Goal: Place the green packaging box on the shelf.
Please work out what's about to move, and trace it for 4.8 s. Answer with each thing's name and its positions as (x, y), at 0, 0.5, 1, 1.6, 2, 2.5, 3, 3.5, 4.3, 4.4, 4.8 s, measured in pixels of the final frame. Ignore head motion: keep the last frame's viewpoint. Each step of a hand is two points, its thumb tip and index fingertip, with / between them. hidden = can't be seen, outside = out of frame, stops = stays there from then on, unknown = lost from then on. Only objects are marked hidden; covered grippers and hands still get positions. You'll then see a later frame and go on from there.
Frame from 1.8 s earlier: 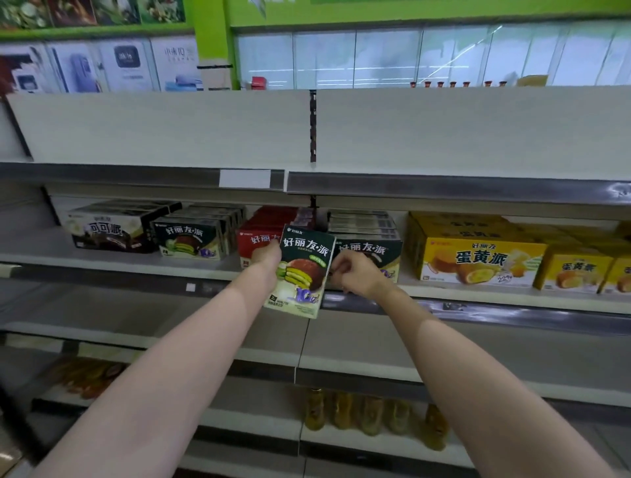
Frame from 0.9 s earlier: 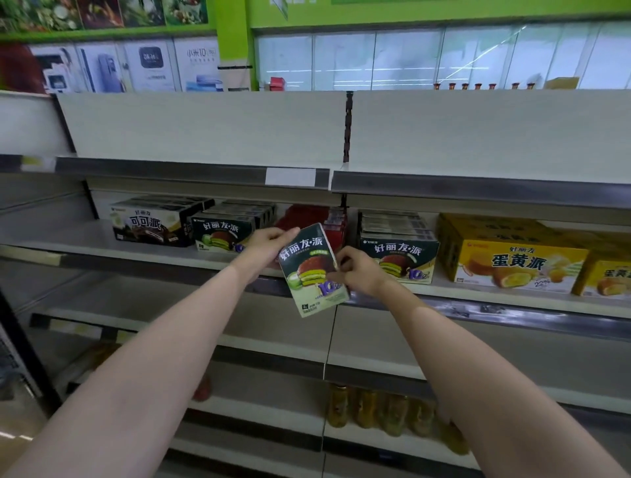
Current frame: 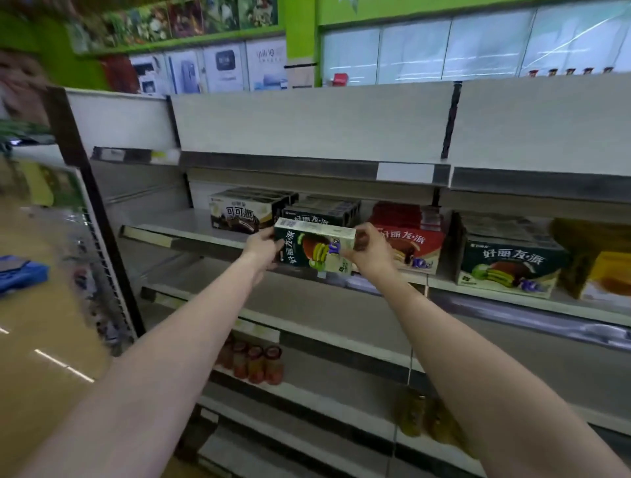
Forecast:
green Orion pie box: (314, 247) (288, 236) (301, 235) (290, 218) (292, 223) (309, 237) (316, 235) (315, 235) (316, 235) (315, 234) (309, 233)
left hand: (282, 241)/(280, 229) (263, 225)/(264, 219) (278, 233)/(271, 218) (275, 207)/(268, 197) (298, 203)/(297, 184) (296, 231)/(298, 213) (293, 236)/(296, 208) (296, 238)/(284, 213) (295, 237)/(284, 215) (295, 237)/(283, 218) (284, 234)/(278, 234)
right hand: (339, 251)/(351, 235) (315, 227)/(323, 228) (316, 241)/(335, 228) (296, 238)/(314, 237) (301, 223)/(324, 206) (316, 251)/(335, 245) (323, 251)/(343, 238) (325, 248)/(341, 234) (332, 254)/(345, 239) (331, 254)/(343, 241) (337, 247)/(344, 244)

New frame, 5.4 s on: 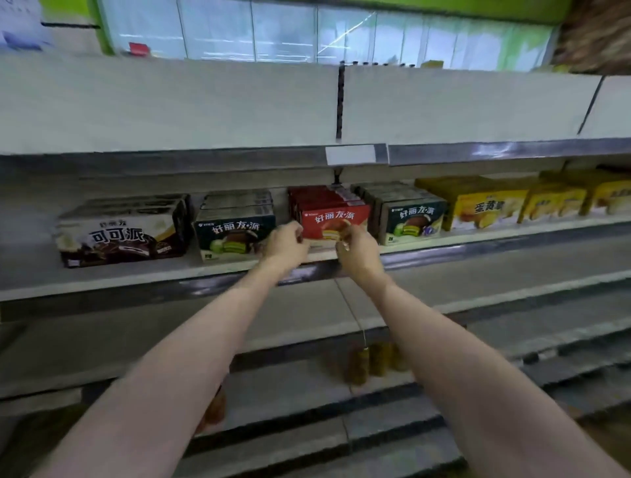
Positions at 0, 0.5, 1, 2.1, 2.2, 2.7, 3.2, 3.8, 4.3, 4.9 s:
left hand: (308, 242)/(305, 236) (324, 213)/(300, 213) (337, 238)/(317, 226) (331, 225)/(317, 216) (332, 224)/(315, 215) (320, 228)/(306, 229) (376, 230)/(363, 222) (423, 226)/(389, 217) (397, 219)/(382, 213) (393, 225)/(377, 218)
right hand: (341, 247)/(341, 234) (348, 211)/(365, 209) (348, 216)/(350, 210) (347, 226)/(344, 211) (347, 226)/(343, 214) (347, 220)/(359, 220) (400, 230)/(402, 223) (426, 220)/(438, 213) (412, 215)/(413, 206) (415, 219)/(410, 207)

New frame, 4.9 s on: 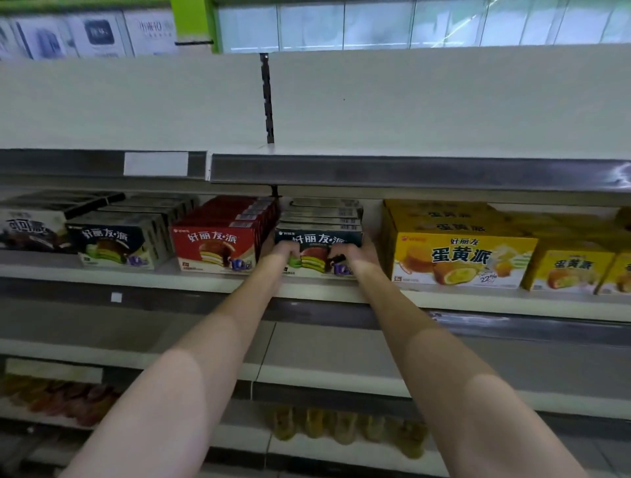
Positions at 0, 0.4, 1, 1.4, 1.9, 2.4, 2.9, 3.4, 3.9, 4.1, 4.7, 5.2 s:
left hand: (294, 259)/(288, 246) (300, 259)/(289, 237) (298, 261)/(293, 237) (299, 262)/(296, 236) (292, 264)/(285, 247) (278, 225)/(288, 234) (285, 207)/(302, 221) (293, 208)/(294, 206) (300, 197)/(298, 190) (316, 201)/(311, 198) (313, 212)/(313, 209) (310, 206)/(308, 202)
right hand: (329, 256)/(340, 237) (333, 255)/(349, 231) (335, 254)/(345, 232) (341, 255)/(348, 231) (333, 254)/(359, 247) (360, 223)/(355, 232) (362, 211)/(349, 229) (349, 208)/(343, 215) (341, 207)/(343, 204) (321, 210)/(340, 206) (319, 218)/(337, 206) (323, 213)/(336, 223)

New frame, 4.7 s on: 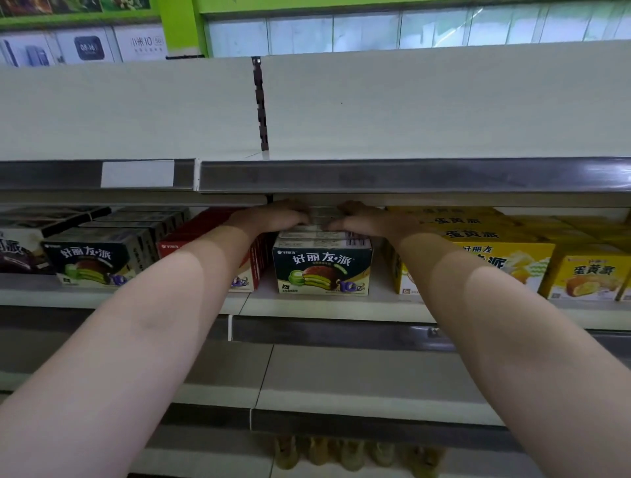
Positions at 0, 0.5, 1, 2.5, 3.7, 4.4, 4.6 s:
left hand: (313, 222)/(313, 219) (309, 216)/(306, 212) (309, 223)/(317, 212) outside outside/(15, 210) outside/(12, 211) outside/(10, 214)
right hand: (319, 228)/(337, 215) (323, 223)/(338, 233) (331, 219)/(338, 236) (5, 249)/(31, 222) (5, 253)/(63, 220) outside/(56, 214) outside/(58, 220)

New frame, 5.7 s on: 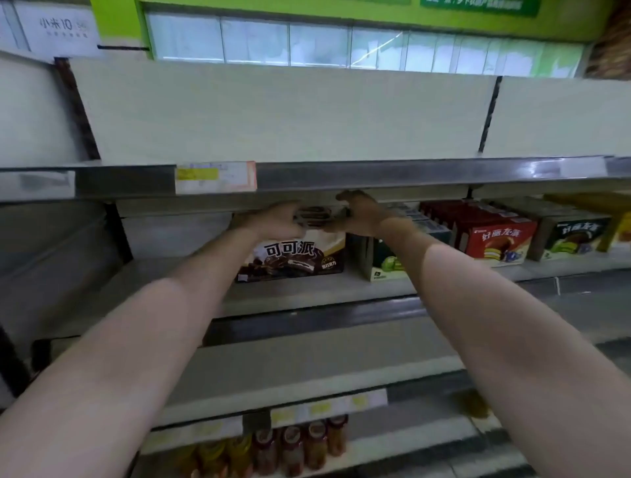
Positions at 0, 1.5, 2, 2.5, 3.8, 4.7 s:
left hand: (298, 232)/(309, 213) outside outside outside/(617, 197) outside outside
right hand: (322, 230)/(337, 198) outside outside outside outside outside

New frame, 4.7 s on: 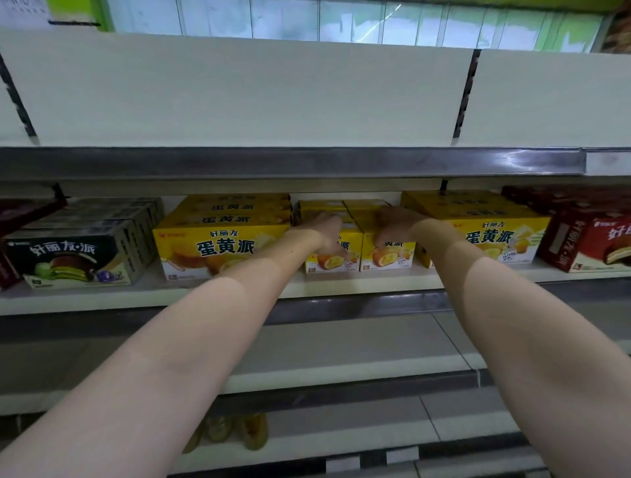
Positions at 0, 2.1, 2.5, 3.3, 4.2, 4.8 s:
left hand: (350, 255)/(336, 222) (327, 206)/(326, 207) (364, 204)/(368, 214) (461, 244)/(448, 207) (474, 244)/(438, 221) (476, 242)/(454, 205)
right hand: (377, 249)/(375, 222) (374, 204)/(366, 203) (395, 201)/(382, 197) (525, 227)/(521, 217) (513, 212)/(507, 214) (528, 201)/(521, 199)

